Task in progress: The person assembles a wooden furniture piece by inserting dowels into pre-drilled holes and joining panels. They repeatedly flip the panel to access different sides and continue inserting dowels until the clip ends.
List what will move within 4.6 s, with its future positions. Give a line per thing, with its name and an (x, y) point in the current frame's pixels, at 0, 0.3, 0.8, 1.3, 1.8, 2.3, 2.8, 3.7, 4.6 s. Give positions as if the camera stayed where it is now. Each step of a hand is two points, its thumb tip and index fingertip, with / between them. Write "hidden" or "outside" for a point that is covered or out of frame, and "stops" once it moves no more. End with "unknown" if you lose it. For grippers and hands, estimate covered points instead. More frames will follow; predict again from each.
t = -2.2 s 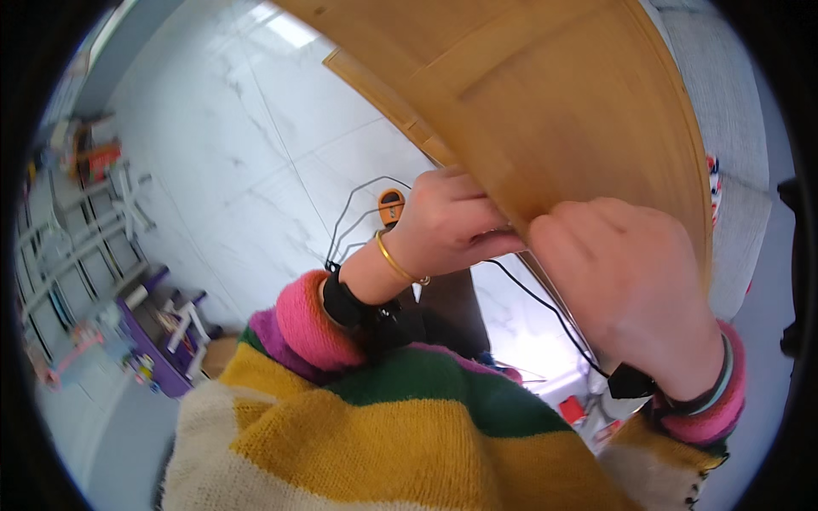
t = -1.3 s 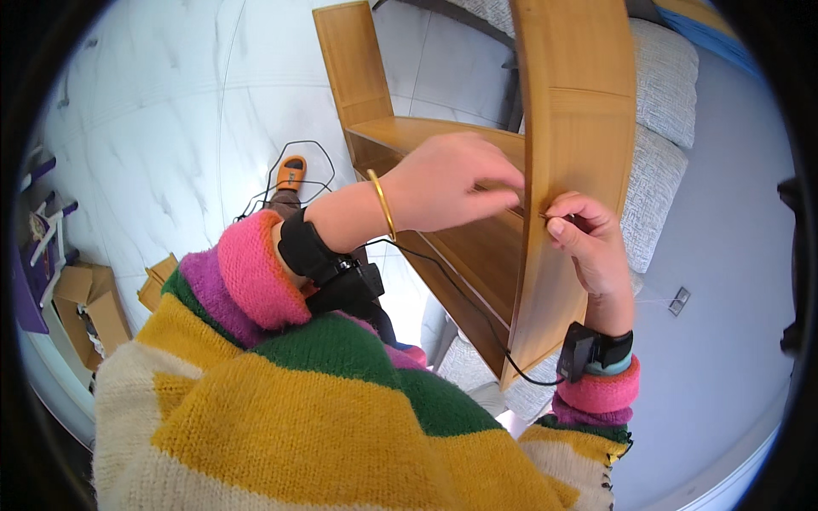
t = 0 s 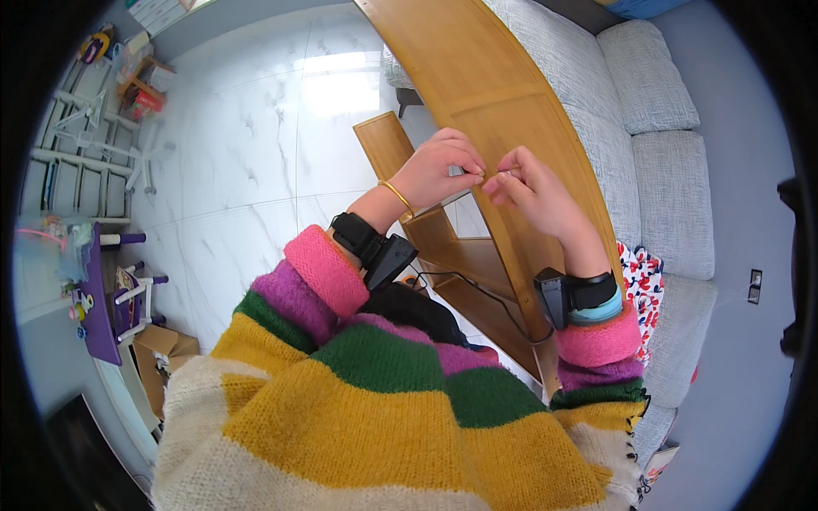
small brass screw: (484, 179) hidden hidden hidden hidden hidden hidden hidden (502, 175)
left hand: (477, 179)/(474, 177) (481, 178)/(476, 176) (482, 181)/(478, 177) (480, 178)/(478, 176) (486, 177)/(482, 174) (487, 180)/(486, 175) (493, 184)/(493, 180) unknown
right hand: (500, 173)/(499, 181) (494, 178)/(493, 171) (496, 172)/(499, 167) (494, 171)/(500, 168) (499, 172)/(507, 172) stops

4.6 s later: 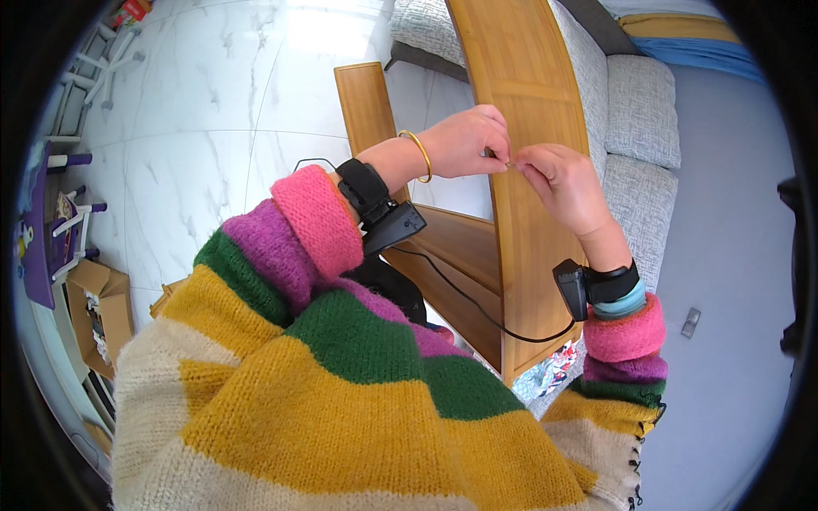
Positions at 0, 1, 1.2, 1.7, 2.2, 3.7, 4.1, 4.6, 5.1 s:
silver hex key: (518, 164) (517, 164) (516, 190) (523, 181) (517, 139) (511, 185) (524, 144) (515, 165) (506, 189)
left hand: (498, 169)/(498, 165) (499, 167)/(499, 163) (499, 164)/(502, 161) (502, 168)/(497, 160) (503, 181)/(501, 128) (502, 183)/(501, 138) (504, 186)/(497, 116) (503, 181)/(496, 117) (497, 181)/(493, 117)
right hand: (526, 169)/(524, 162) (525, 169)/(526, 165) (515, 163)/(514, 159) (530, 186)/(519, 165) (513, 156)/(509, 147) (521, 186)/(524, 169) (511, 141)/(520, 141) (516, 168)/(539, 179) (514, 195)/(513, 174)

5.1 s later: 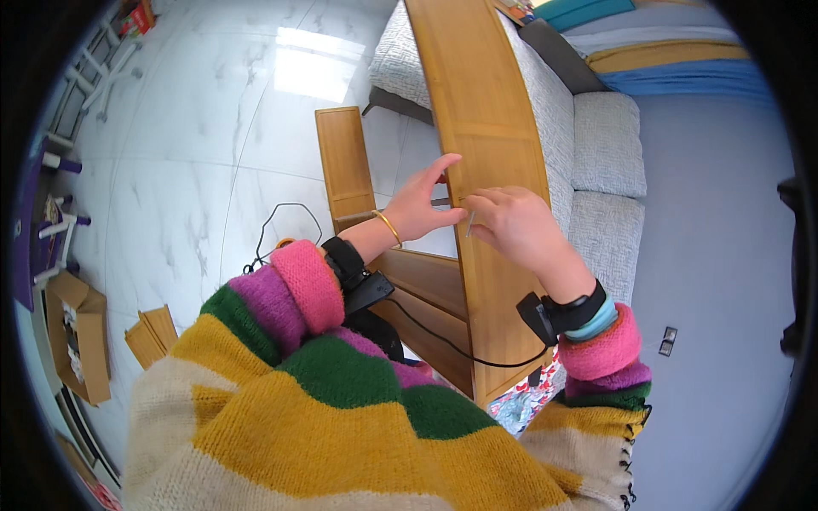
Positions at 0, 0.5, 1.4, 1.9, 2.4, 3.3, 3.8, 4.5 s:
silver hex key: (470, 222) (470, 194) (474, 219) (473, 224) (472, 216) (471, 204) (472, 222) hidden
left hand: (462, 216)/(459, 157) (461, 215)/(456, 155) (459, 210)/(456, 158) (460, 217)/(455, 161) (438, 206)/(464, 163) stops
right hand: (478, 228)/(477, 208) (461, 168)/(467, 167) (465, 196)/(463, 179) (476, 224)/(478, 214) (452, 201)/(465, 190) (476, 212)/(499, 200) (466, 207)/(479, 202) (452, 220)/(477, 212)

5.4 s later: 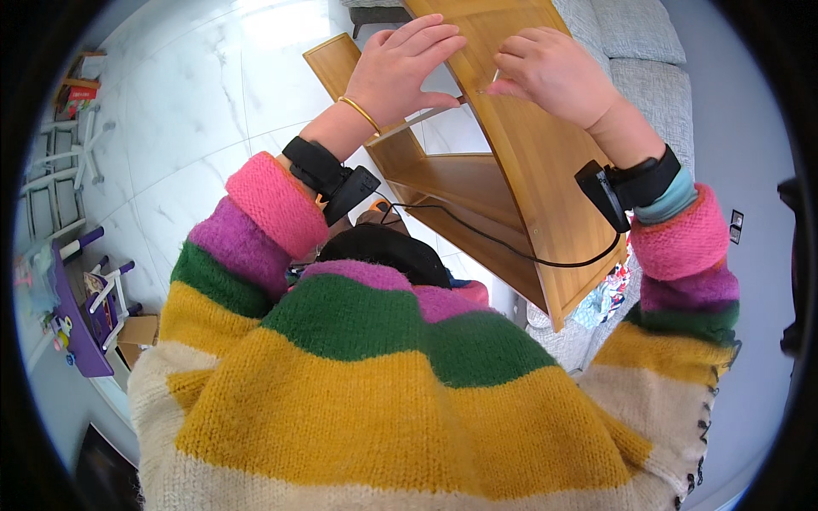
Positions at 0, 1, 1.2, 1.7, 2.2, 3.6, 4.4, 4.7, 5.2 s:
silver hex key: (495, 77) (489, 128) (494, 117) (507, 93) (506, 90) hidden (494, 78) (507, 64) (505, 92)
left hand: (453, 98)/(462, 41) (459, 102)/(471, 46) (462, 102)/(471, 46) (465, 105)/(472, 47) (463, 103)/(471, 46) (470, 105)/(473, 50) (461, 104)/(468, 49) stops
right hand: (499, 87)/(504, 61) (493, 131)/(502, 110) (481, 105)/(487, 87) (506, 78)/(520, 69) (503, 93)/(515, 80) (507, 138)/(502, 109) (515, 71)/(519, 58) (512, 70)/(506, 55) (510, 95)/(507, 92)

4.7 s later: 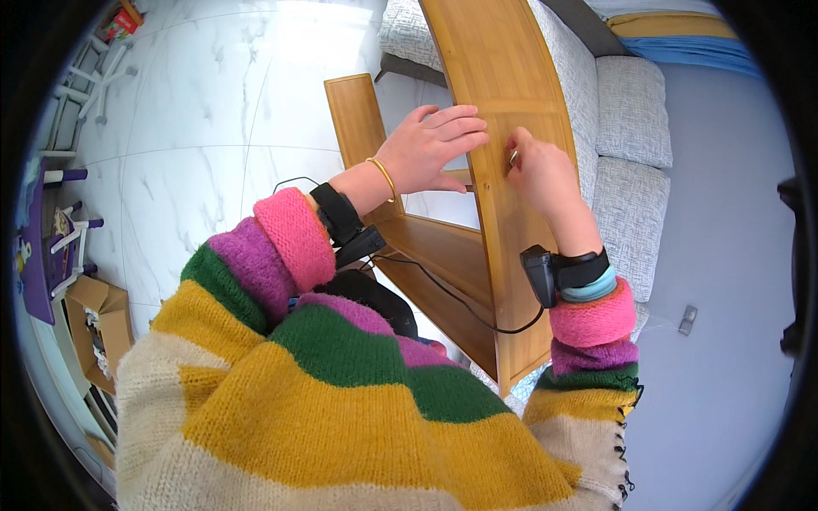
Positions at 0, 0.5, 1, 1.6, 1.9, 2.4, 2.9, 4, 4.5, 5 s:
silver hex key: (513, 157) (505, 184) (499, 186) (498, 184) (498, 183) (509, 207) (491, 213) (518, 186) (510, 187) (493, 210)
right hand: (516, 164)/(514, 149) (509, 188)/(507, 184) (506, 188)/(506, 184) (505, 189)/(502, 186) (497, 184)/(500, 184) (497, 182)/(505, 191) (494, 195)/(500, 184) (515, 157)/(510, 190) (512, 193)/(527, 180) (495, 187)/(498, 185)

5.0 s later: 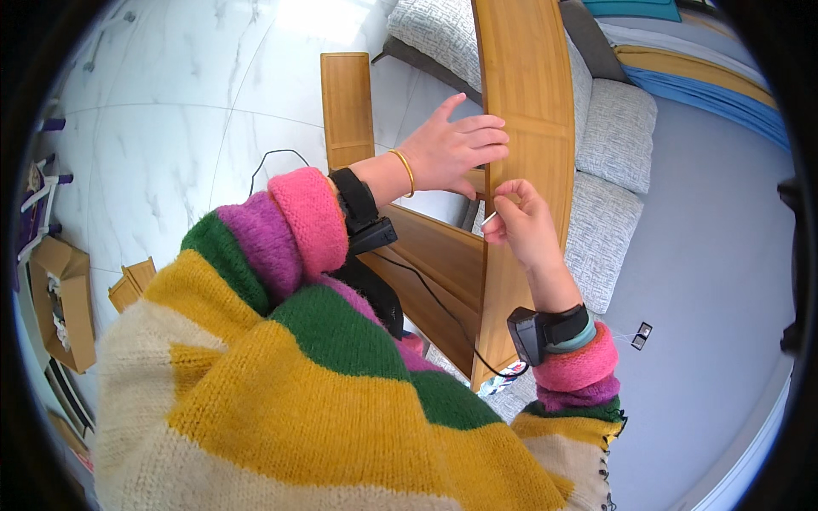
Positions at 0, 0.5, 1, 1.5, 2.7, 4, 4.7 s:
silver hex key: (489, 218) (488, 217) (505, 191) (509, 203) (486, 220) (508, 202) (501, 227)
right hand: (496, 198)/(498, 195) (480, 227)/(504, 215) (507, 165)/(507, 169) (507, 203)/(527, 207) (492, 227)/(501, 215) (509, 207)/(521, 194) (502, 199)/(501, 218)

